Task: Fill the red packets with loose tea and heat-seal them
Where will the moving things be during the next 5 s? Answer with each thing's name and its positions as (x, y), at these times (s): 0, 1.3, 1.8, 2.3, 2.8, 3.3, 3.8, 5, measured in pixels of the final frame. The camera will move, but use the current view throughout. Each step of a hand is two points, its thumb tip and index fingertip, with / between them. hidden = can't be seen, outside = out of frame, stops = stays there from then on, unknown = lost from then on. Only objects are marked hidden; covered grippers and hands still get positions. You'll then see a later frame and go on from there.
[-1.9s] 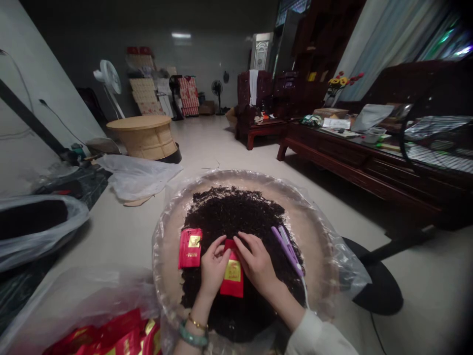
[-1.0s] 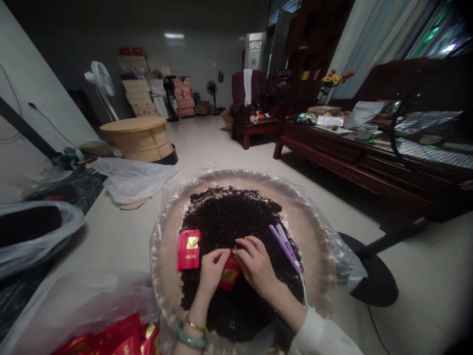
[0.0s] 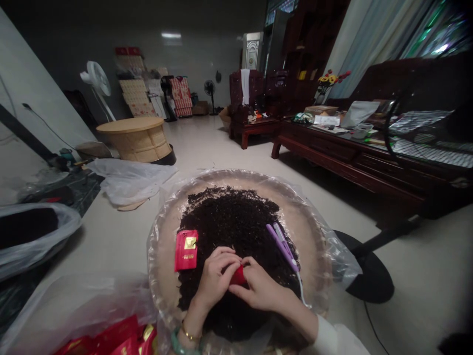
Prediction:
red tea packet with gold label: (238, 276) (229, 262) (207, 251) (204, 250) (206, 249) (231, 248) (231, 249) (218, 252)
handful of loose dark tea: hidden hidden hidden hidden (232, 242) (252, 224) (241, 230) hidden
left hand: (236, 261)/(243, 266) (226, 266)/(230, 248) (211, 252)/(202, 240) (209, 250)/(200, 241) (210, 250)/(202, 240) (232, 252)/(227, 236) (233, 251)/(228, 236) (229, 250)/(215, 234)
right hand: (230, 282)/(236, 291) (243, 241)/(231, 269) (222, 257)/(224, 222) (216, 298)/(210, 275) (224, 240)/(226, 239) (254, 207)/(250, 211) (259, 207)/(240, 214) (227, 255)/(222, 249)

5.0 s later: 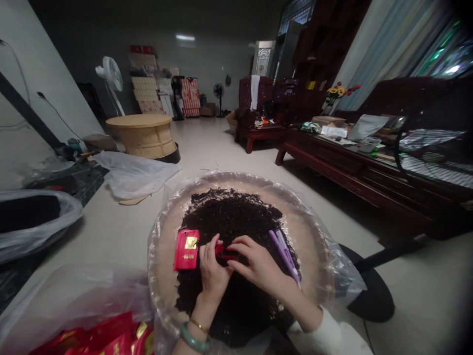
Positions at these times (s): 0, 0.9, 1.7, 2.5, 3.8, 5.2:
red tea packet with gold label: (222, 253) (237, 262) (236, 259) (238, 269) (242, 268) (236, 273)
left hand: (232, 253)/(219, 235) (246, 276)/(241, 261) (245, 272)/(239, 257) (249, 281)/(243, 258) (250, 273)/(246, 258) (250, 284)/(251, 268)
right hand: (232, 257)/(227, 251) (245, 262)/(251, 265) (251, 241)/(256, 243) (230, 245)/(242, 251) (230, 244)/(249, 252) (282, 251)/(279, 232)

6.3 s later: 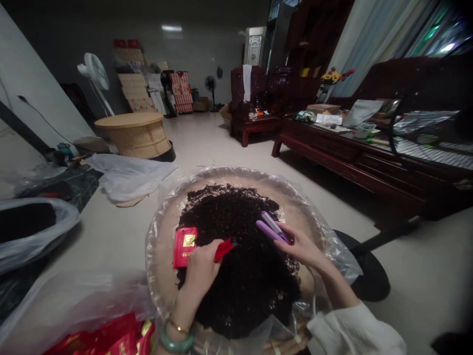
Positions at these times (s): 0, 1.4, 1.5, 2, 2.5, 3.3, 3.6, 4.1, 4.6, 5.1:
red tea packet with gold label: (224, 249) (228, 257) (232, 263) (232, 265) (240, 271) (240, 268) (242, 268) (243, 272) (239, 271) (238, 272)
purple heat sealer: (273, 231) (273, 254) (274, 255) (279, 258) (261, 265) (255, 243) (265, 230) (248, 242) (263, 231) (251, 252)
left hand: (219, 258)/(225, 244) (241, 264)/(235, 248) (241, 265)/(237, 251) (245, 271)/(246, 259) (255, 280)/(252, 273) (250, 275)/(247, 265) (250, 278)/(247, 266) (250, 283)/(249, 272) (249, 276)/(246, 267) (250, 272)/(245, 263)
right hand: (274, 242)/(269, 223) (273, 267)/(261, 238) (274, 271)/(261, 240) (281, 273)/(264, 242) (266, 278)/(250, 251) (252, 248)/(248, 238) (258, 240)/(256, 220) (244, 263)/(236, 234) (255, 250)/(251, 224) (248, 268)/(243, 253)

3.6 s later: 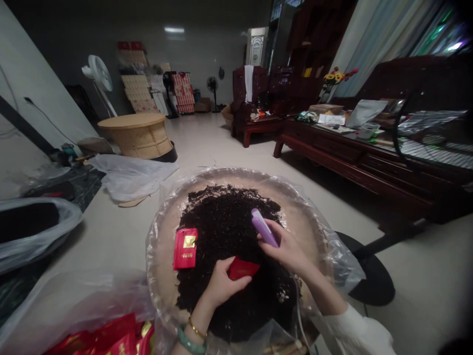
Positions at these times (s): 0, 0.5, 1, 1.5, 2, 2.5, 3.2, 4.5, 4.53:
red tea packet with gold label: (242, 269) (243, 273) (240, 272) (238, 273) (238, 277) (236, 278) (236, 280) (234, 270) (234, 271)
purple heat sealer: (265, 231) (248, 243) (263, 232) (251, 253) (242, 253) (241, 250) (242, 249) (243, 242) (242, 243)
left hand: (250, 279)/(248, 267) (250, 284)/(249, 273) (249, 278)/(246, 268) (250, 273)/(245, 264) (250, 273)/(244, 266) (230, 250)/(241, 256) (235, 253)/(240, 253) (223, 244)/(240, 256) (224, 244)/(240, 256)
right hand: (258, 241)/(256, 221) (243, 265)/(236, 235) (255, 252)/(251, 225) (248, 270)/(243, 254) (240, 264)/(236, 257) (239, 259)/(236, 255) (239, 258)/(234, 252) (239, 240)/(238, 243) (238, 242)/(237, 246)

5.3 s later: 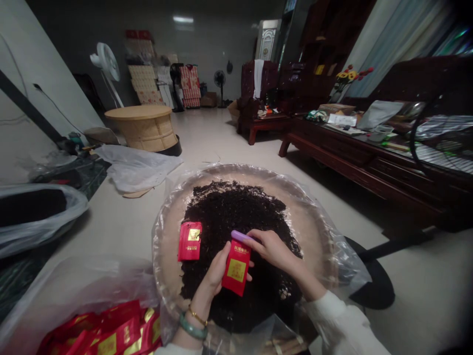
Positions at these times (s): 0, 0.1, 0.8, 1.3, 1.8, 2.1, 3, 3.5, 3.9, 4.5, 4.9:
red tea packet with gold label: (236, 267) (236, 267) (236, 274) (243, 264) (139, 324) stops
purple heat sealer: (247, 241) (247, 241) (249, 233) (257, 231) (226, 237) (274, 215) (290, 250) stops
red tea packet with gold label: hidden hidden hidden hidden hidden hidden (208, 239) (198, 248) (195, 235) (220, 242) (234, 256)
red tea packet with gold label: (190, 241) (190, 241) (190, 241) (190, 241) (190, 241) (190, 241) (207, 232) (196, 242) (195, 232) (194, 234) (190, 237)
left hand: (230, 239)/(246, 252) (231, 240)/(246, 251) (242, 245)/(240, 250) (220, 237)/(231, 240) (200, 251)/(188, 235) (193, 256)/(189, 242) (207, 244)/(201, 238) (204, 248)/(199, 237) (207, 251)/(204, 242) (186, 238)/(182, 238) (236, 238)/(241, 241)
right hand: (242, 238)/(244, 247) (242, 239)/(245, 247) (241, 249)/(239, 227) (245, 244)/(247, 227) (210, 247)/(212, 220) (264, 218)/(271, 204) (220, 257)/(213, 245) (201, 258)/(196, 251) (197, 258)/(207, 244) (234, 230)/(231, 229) (247, 240)/(239, 223)

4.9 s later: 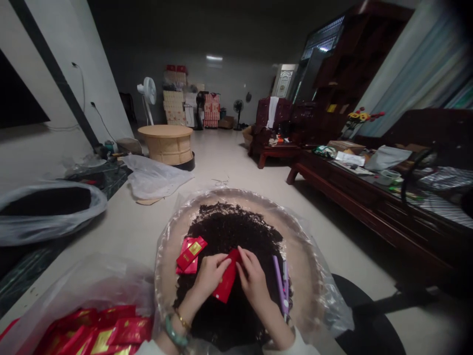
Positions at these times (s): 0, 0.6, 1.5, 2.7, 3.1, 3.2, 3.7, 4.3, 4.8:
red tea packet with gold label: (227, 275) (230, 281) (231, 280) (229, 279) (235, 265) (235, 266) (221, 269) (222, 264) (230, 267)
left hand: (231, 259)/(235, 263) (236, 258)/(238, 262) (231, 262)/(238, 259) (229, 259)/(234, 255) (232, 264)/(237, 260) (232, 264)/(236, 261) (229, 269)/(237, 271) (227, 271)/(234, 274) (217, 266)/(221, 255)
right hand: (240, 263)/(236, 246) (245, 267)/(242, 251) (244, 261)/(239, 259) (242, 264)/(236, 254) (237, 265)/(232, 268) (236, 268)/(232, 272) (232, 284)/(226, 276) (235, 277)/(227, 280) (242, 264)/(233, 264)

